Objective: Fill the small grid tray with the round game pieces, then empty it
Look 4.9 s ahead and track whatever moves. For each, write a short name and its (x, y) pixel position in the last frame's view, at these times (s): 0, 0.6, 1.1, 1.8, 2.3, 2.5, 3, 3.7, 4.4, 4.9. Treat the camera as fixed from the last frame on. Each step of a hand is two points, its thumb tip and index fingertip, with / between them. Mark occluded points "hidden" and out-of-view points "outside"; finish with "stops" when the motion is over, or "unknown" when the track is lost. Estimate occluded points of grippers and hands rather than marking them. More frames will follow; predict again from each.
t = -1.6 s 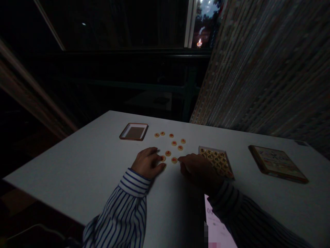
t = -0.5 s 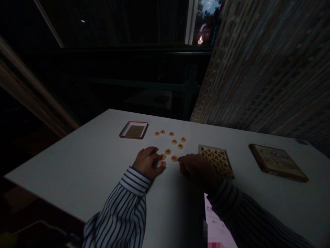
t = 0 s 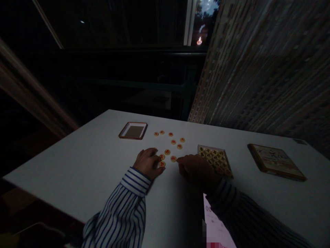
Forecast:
round wooden game piece with red character: (162, 165) (162, 164) (161, 159) (167, 157) (169, 157) (170, 158) (174, 159) (195, 156) (204, 153) (206, 159)
left hand: (164, 168)/(161, 161) (163, 167)/(161, 161) (162, 162)/(161, 157) (167, 160)/(168, 153) (170, 161)/(170, 154) (170, 161)/(172, 154) (174, 163)/(175, 156) (193, 159)/(194, 151) (203, 158)/(204, 150) (205, 161)/(206, 155)
right hand: (181, 165)/(178, 163) (181, 165)/(178, 163) (182, 164)/(178, 163) (183, 163)/(180, 163) (190, 156)/(185, 153) (197, 150)/(192, 146) (209, 146)/(204, 143) (219, 146)/(213, 141) (221, 146)/(216, 147) (213, 155)/(209, 155)

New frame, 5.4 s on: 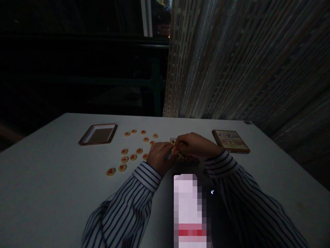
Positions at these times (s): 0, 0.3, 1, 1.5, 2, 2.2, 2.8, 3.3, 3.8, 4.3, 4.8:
round wooden game piece with red character: (175, 151) (175, 150) (175, 148) (173, 147) (172, 146) (172, 146) (179, 149) (181, 154) hidden hidden hidden
left hand: (175, 154)/(175, 147) (175, 154)/(175, 147) (173, 149)/(172, 146) (170, 146)/(170, 144) (169, 145)/(169, 144) (170, 145)/(170, 144) (166, 144)/(167, 144) stops
right hand: (179, 147)/(176, 149) (180, 147)/(177, 148) (179, 145)/(176, 146) (175, 149)/(172, 146) (172, 147)/(171, 145) (173, 148)/(173, 146) (182, 151)/(181, 149) (182, 157)/(183, 153) (184, 159)/(184, 155) stops

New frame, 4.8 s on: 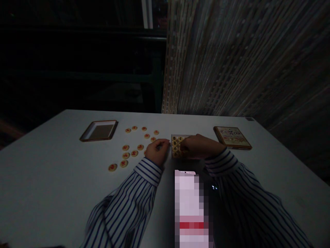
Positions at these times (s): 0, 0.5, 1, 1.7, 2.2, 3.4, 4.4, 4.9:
left hand: (168, 142)/(169, 142) (168, 142)/(169, 142) (167, 141)/(167, 141) (162, 138)/(162, 137) (151, 129)/(152, 129) (155, 142)/(154, 138) (155, 139)/(154, 133) (155, 137)/(155, 131)
right hand: (185, 154)/(186, 153) (184, 155)/(186, 154) (186, 148)/(188, 148) (188, 129)/(189, 131) (190, 127)/(190, 129) (182, 137)/(180, 135) (179, 140)/(177, 131) (180, 140)/(177, 131)

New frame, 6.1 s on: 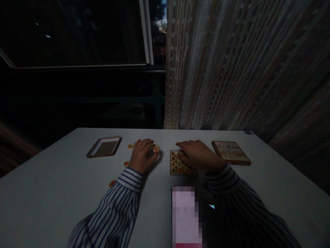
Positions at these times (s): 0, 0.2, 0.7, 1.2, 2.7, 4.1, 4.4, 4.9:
round wooden game piece with red character: (156, 149) (158, 150) (167, 152) (168, 158) (171, 158) stops
left hand: (156, 152)/(156, 147) (159, 153)/(159, 147) (168, 154)/(167, 149) (168, 161)/(169, 155) (170, 162)/(169, 156) (168, 157)/(168, 154) stops
right hand: (179, 154)/(176, 145) (180, 154)/(177, 145) (181, 153)/(177, 145) (178, 151)/(176, 148) (174, 155)/(171, 156) (173, 156)/(169, 154) (171, 159)/(169, 155) (171, 159)/(170, 156)

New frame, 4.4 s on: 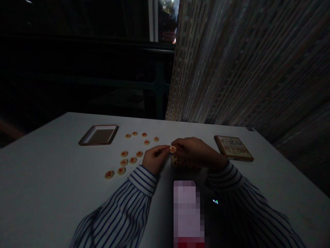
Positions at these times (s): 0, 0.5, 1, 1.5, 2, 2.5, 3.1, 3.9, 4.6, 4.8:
round wooden game piece with red character: (173, 149) (173, 150) (175, 154) (175, 158) hidden hidden hidden hidden (175, 163) (175, 163)
right hand: (175, 152)/(172, 148) (174, 152)/(172, 149) (177, 157)/(177, 154) (176, 162)/(178, 159) (175, 162)/(179, 161) (177, 162)/(180, 162) (177, 162)/(180, 163) (180, 157)/(181, 158) (184, 138)/(184, 139) (185, 137)/(185, 139)

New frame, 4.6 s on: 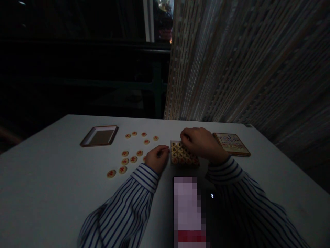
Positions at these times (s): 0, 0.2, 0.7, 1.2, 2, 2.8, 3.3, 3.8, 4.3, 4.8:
round wooden game piece with red character: (140, 153) (140, 153) (140, 153) (140, 153) hidden (140, 152) (142, 147) (145, 146) (150, 148) (159, 152)
left hand: (168, 150)/(169, 148) (168, 151)/(169, 148) (168, 151)/(171, 147) (166, 149)/(168, 144) (140, 152)/(141, 143) (141, 153)/(142, 148) (142, 149)/(143, 142) (146, 149)/(146, 141) (151, 151)/(150, 142) (159, 156)/(159, 148)
right hand: (183, 136)/(183, 137) (183, 135)/(183, 137) (185, 154)/(183, 153) (184, 161)/(182, 162) (173, 151)/(170, 149) (166, 159)/(166, 161) (167, 159)/(166, 159) (168, 157)/(167, 159) (168, 155)/(166, 155) (166, 151)/(165, 150)

